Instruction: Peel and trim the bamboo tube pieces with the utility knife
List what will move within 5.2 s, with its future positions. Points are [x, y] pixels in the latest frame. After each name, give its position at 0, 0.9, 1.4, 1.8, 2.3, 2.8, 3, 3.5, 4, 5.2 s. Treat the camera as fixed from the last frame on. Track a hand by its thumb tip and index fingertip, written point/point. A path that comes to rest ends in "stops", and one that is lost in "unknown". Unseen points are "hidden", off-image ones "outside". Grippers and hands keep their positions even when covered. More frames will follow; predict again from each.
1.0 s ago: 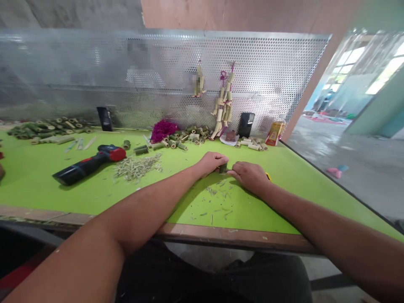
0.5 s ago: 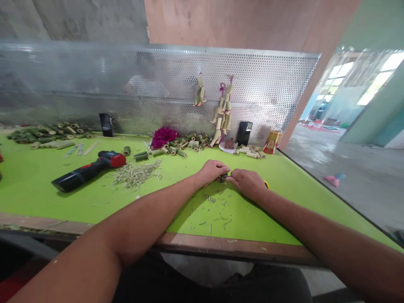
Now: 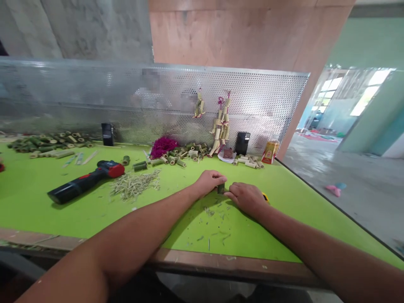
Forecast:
short green bamboo tube: [221, 189] [212, 184] [212, 183] [213, 178] [244, 215] [225, 178] [228, 184] stops
yellow and black utility knife: [265, 197] [263, 196] [262, 195] [263, 180] [264, 164] [279, 191] [274, 190] [269, 188] stops
left hand: [227, 180]/[226, 180] [216, 174]/[215, 174] [217, 172]/[216, 173] [217, 168]/[216, 167] [240, 196]/[245, 199] [226, 169]/[228, 169] [234, 176]/[234, 177] [228, 178]/[232, 178] [231, 179]/[234, 180] [232, 179]/[235, 180]
right hand: [225, 193]/[233, 196] [224, 196]/[231, 203] [224, 192]/[232, 200] [230, 186]/[237, 193] [261, 164]/[263, 175] [242, 177]/[247, 184] [237, 183]/[243, 189] [236, 184]/[241, 190] [235, 184]/[239, 190] [231, 187]/[236, 192]

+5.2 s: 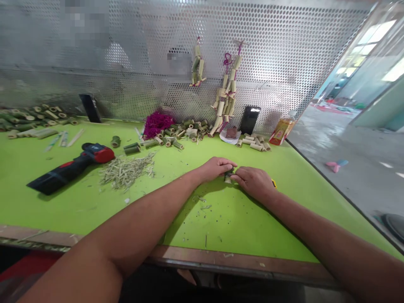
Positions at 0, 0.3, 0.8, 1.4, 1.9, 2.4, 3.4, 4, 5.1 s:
right hand: [232, 176]/[237, 180] [230, 183]/[237, 186] [228, 185]/[235, 186] [229, 183]/[236, 186] [232, 178]/[238, 181] [232, 177]/[239, 181] [232, 178]/[239, 183] [230, 184]/[237, 187] [232, 179]/[238, 183]

